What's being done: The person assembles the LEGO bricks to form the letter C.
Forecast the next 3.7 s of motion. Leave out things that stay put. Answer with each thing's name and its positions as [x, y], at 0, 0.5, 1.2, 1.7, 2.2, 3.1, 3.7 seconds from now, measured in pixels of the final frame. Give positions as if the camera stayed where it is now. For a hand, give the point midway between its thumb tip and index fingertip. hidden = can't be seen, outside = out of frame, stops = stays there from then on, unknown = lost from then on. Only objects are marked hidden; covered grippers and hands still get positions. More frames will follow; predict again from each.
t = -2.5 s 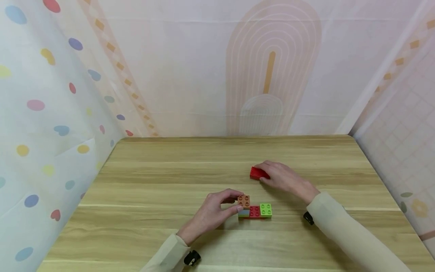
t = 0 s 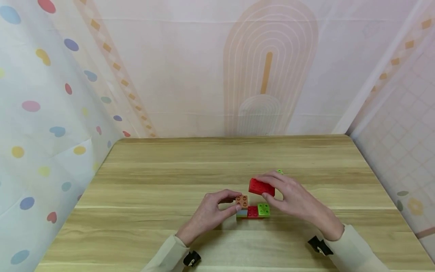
long red LEGO brick: [262, 187] [259, 192] [253, 200] stops
right hand: [248, 187] [245, 192] [240, 199] [241, 200] [241, 200] [242, 197] [256, 190]

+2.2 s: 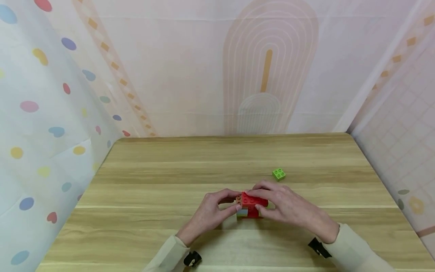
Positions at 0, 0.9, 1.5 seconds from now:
right hand: [241, 200] [243, 196] [256, 189]

